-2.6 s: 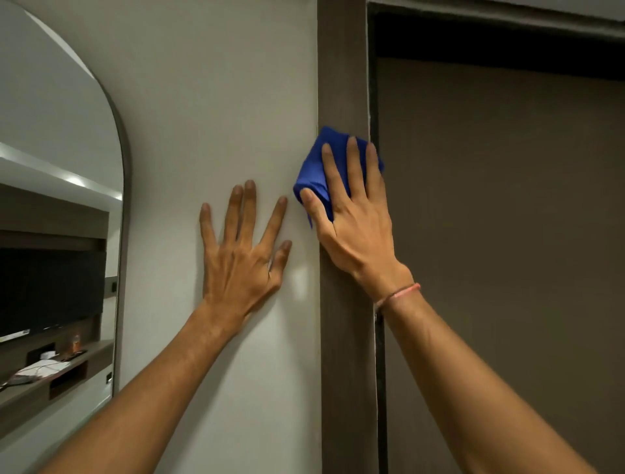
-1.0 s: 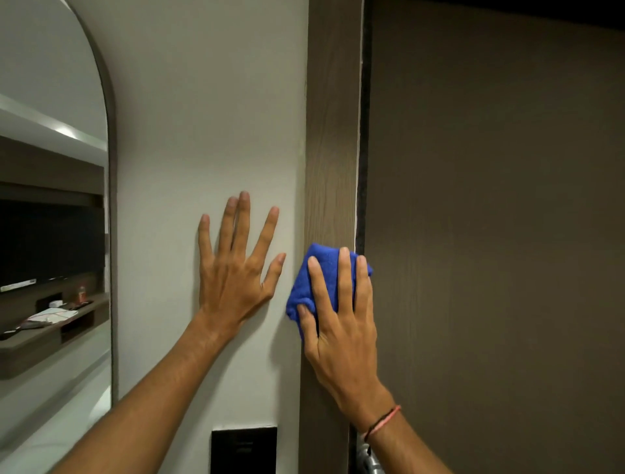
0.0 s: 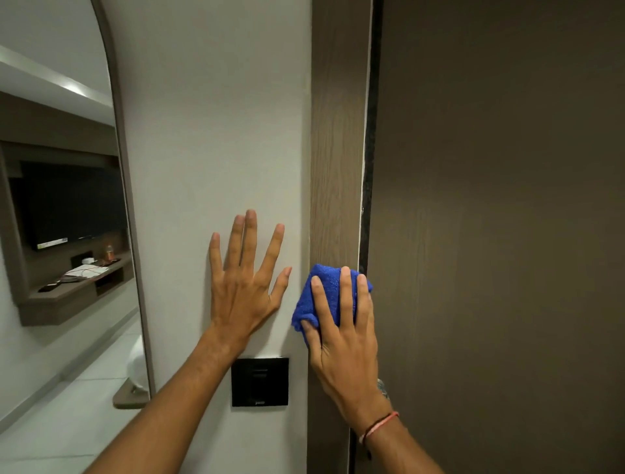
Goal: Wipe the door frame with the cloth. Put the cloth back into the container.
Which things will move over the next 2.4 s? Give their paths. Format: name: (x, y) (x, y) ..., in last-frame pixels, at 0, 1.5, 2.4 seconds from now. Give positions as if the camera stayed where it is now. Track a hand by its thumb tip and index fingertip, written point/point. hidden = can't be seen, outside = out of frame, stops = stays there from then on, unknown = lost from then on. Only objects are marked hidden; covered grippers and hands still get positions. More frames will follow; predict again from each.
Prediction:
blue cloth: (330, 299) outside outside
left hand: (284, 266)/(272, 225) outside outside
right hand: (308, 319)/(324, 279) outside outside

